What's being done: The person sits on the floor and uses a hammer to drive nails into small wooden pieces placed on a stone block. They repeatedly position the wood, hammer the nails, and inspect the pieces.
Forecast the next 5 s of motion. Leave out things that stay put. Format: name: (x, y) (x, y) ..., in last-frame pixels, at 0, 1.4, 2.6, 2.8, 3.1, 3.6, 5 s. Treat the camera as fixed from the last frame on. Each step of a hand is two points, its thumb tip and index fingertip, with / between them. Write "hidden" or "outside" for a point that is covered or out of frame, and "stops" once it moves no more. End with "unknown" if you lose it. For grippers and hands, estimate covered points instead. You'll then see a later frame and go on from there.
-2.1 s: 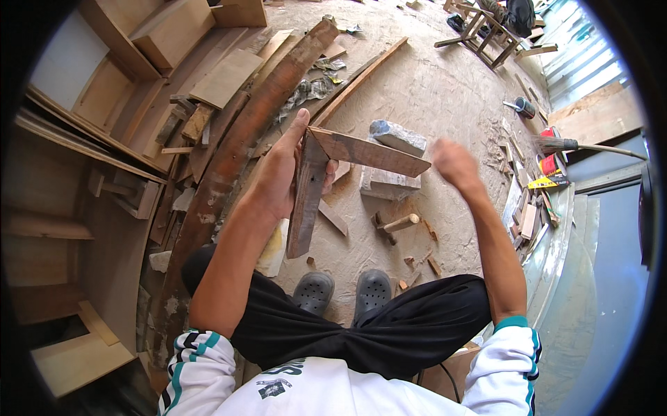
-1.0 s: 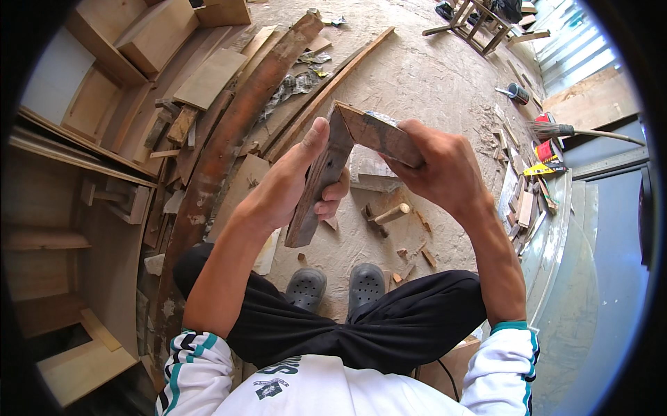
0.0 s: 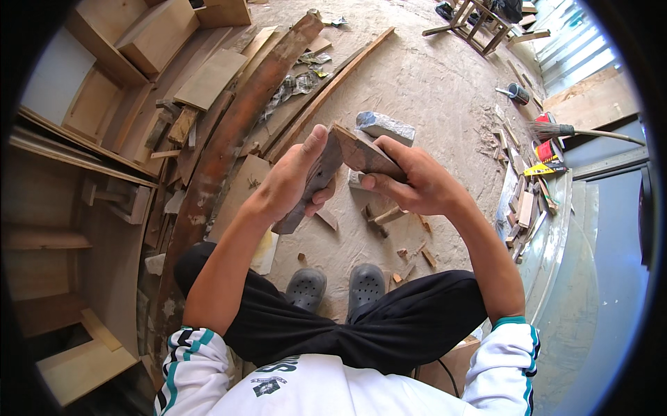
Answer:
L-shaped mitered wooden piece: (340, 149) (319, 239) (320, 253) (322, 258) (322, 263) (322, 264) (305, 207)
left hand: (319, 121)/(340, 166) (306, 217)/(309, 233) (309, 231)/(312, 242) (311, 237)/(313, 245) (312, 241)/(313, 248) (312, 243)/(312, 249) (307, 212)/(304, 219)
right hand: (363, 187)/(370, 164) (323, 247)/(328, 239) (318, 259)/(326, 251) (320, 264)/(328, 255) (322, 269)/(331, 259) (323, 270)/(330, 261) (321, 224)/(329, 209)

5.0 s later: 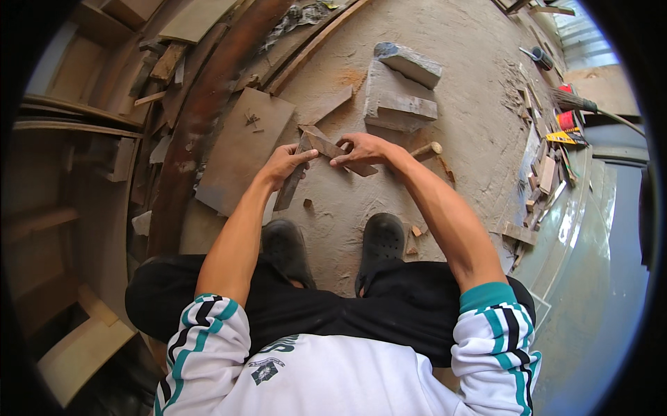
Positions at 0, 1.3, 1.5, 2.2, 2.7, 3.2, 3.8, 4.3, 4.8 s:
L-shaped mitered wooden piece: (314, 145) (235, 129) (231, 109) (241, 105) (238, 103) (235, 97) (241, 103) (244, 106) (245, 110)
small metal nail: hidden hidden (248, 73) (247, 95) (245, 94) (247, 87) (254, 95) (258, 96) (258, 102)
left hand: (316, 149)/(312, 158) (233, 138)/(229, 123) (232, 121)/(229, 107) (247, 122)/(248, 104) (252, 111)/(251, 104) (252, 108)/(250, 95) (262, 120)/(257, 97) (266, 127)/(260, 96) (267, 131)/(261, 103)
right hand: (333, 164)/(341, 148) (257, 94)/(256, 93) (259, 69)/(256, 68) (262, 84)/(256, 74) (258, 86)/(255, 75) (261, 87)/(257, 74) (269, 85)/(264, 76) (269, 87)/(265, 78) (273, 91)/(266, 84)

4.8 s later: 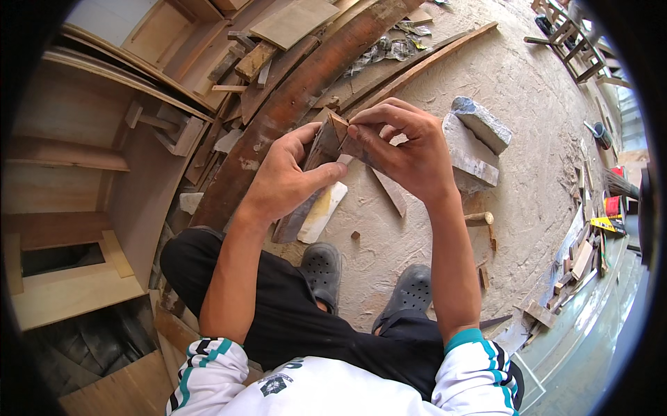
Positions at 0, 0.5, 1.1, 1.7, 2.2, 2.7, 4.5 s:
L-shaped mitered wooden piece: (329, 141) (327, 144) (328, 149) (337, 151) (340, 142) (338, 154) (346, 156)
small metal nail: (344, 138) (340, 144) (341, 147) (344, 149) (352, 144) (353, 162) (358, 159)
left hand: (345, 169)/(345, 138) (336, 161)/(344, 140) (319, 151)/(340, 143) (328, 150)/(346, 145) (348, 160)/(351, 144) (343, 174)/(343, 141) (348, 170)/(359, 156)
right hand: (361, 132)/(356, 123) (356, 137)/(353, 131) (356, 139)/(355, 134) (355, 140)/(358, 135) (362, 145)/(365, 131) (365, 165)/(375, 151) (366, 158)/(370, 151)

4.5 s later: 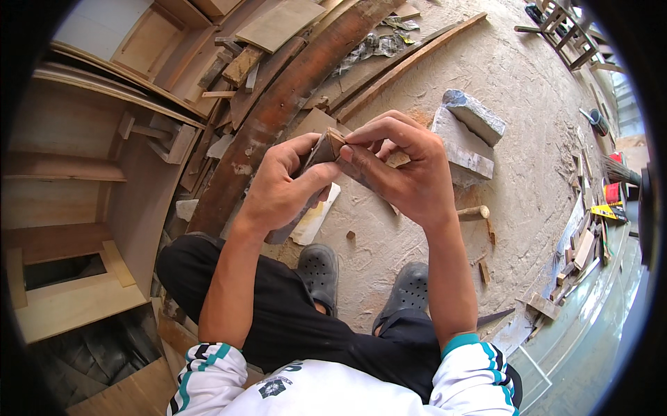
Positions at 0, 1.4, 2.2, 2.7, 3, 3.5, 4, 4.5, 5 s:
L-shaped mitered wooden piece: (328, 152) (328, 144) (332, 149) (333, 151) (335, 153) (342, 161) (338, 180) (335, 185) (345, 180)
small metal nail: (340, 154) (346, 143) (351, 144) (358, 145) (357, 145) (362, 142) (361, 167) (359, 174) (365, 166)
left hand: (331, 166)/(343, 151) (332, 161)/(340, 145) (338, 164)/(344, 148) (332, 169)/(344, 152) (334, 171)/(344, 154) (332, 176)/(348, 157) (321, 195)/(344, 168) (317, 200)/(345, 173) (319, 192)/(351, 171)
right hand: (348, 153)/(352, 145) (346, 153)/(355, 135) (353, 157)/(358, 143) (354, 154)/(361, 141) (357, 154)/(366, 144) (370, 147)/(375, 143) (378, 172)/(376, 157) (372, 182)/(371, 169) (381, 169)/(380, 159)

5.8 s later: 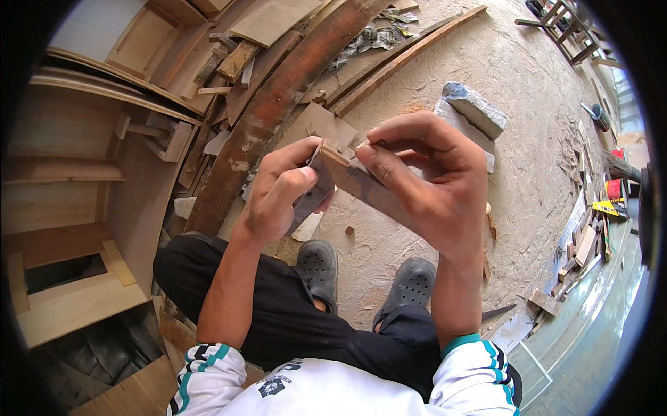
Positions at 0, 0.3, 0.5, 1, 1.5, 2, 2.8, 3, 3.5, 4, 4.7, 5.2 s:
L-shaped mitered wooden piece: (331, 171) (324, 151) (326, 155) (322, 155) (322, 152) (324, 154) (320, 153) (320, 153) (320, 153) (324, 154) stops
small metal nail: (360, 151) (343, 153) (341, 150) (334, 157) (337, 153) (335, 155) (332, 155) (332, 155) (332, 155) (335, 156) (339, 155) (345, 153)
left hand: (308, 172)/(342, 162) (310, 148)/(337, 148) (315, 152)/(339, 154) (331, 171)/(340, 155) (333, 168)/(338, 159) (321, 165)/(339, 156) (331, 171)/(339, 155) (330, 170)/(338, 155) (330, 173)/(339, 155) (331, 174)/(339, 160) stops
right hand: (370, 154)/(374, 137) (356, 159)/(356, 142) (354, 146)/(351, 129) (346, 150)/(345, 133) (358, 147)/(352, 138) (353, 148)/(350, 138) (348, 151)/(350, 137) (348, 152)/(350, 139) (349, 153)/(351, 140) (361, 153)/(347, 140) (347, 160)/(352, 143) (348, 167)/(356, 151)

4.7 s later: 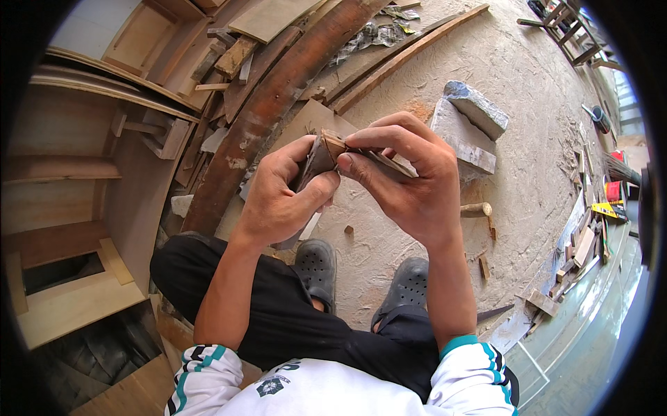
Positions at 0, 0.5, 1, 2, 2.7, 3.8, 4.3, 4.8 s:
L-shaped mitered wooden piece: (325, 155) (327, 158) (329, 159) (333, 163) (334, 174) (333, 193) (333, 192) (328, 186)
small metal nail: (341, 157) (347, 155) (353, 153) (363, 141) (364, 147) (364, 170) (368, 165) (361, 164)
left hand: (332, 176)/(340, 160) (337, 178)/(344, 163) (343, 183)/(345, 164) (342, 187)/(345, 164) (355, 192)/(344, 169) (353, 217)/(345, 173) (353, 215)/(345, 172) (350, 209)/(341, 171)
right hand: (349, 162)/(355, 144) (351, 169)/(359, 153) (350, 164)/(361, 149) (360, 150)/(368, 132) (358, 160)/(367, 139) (359, 188)/(371, 160) (357, 181)/(375, 170) (353, 178)/(371, 169)

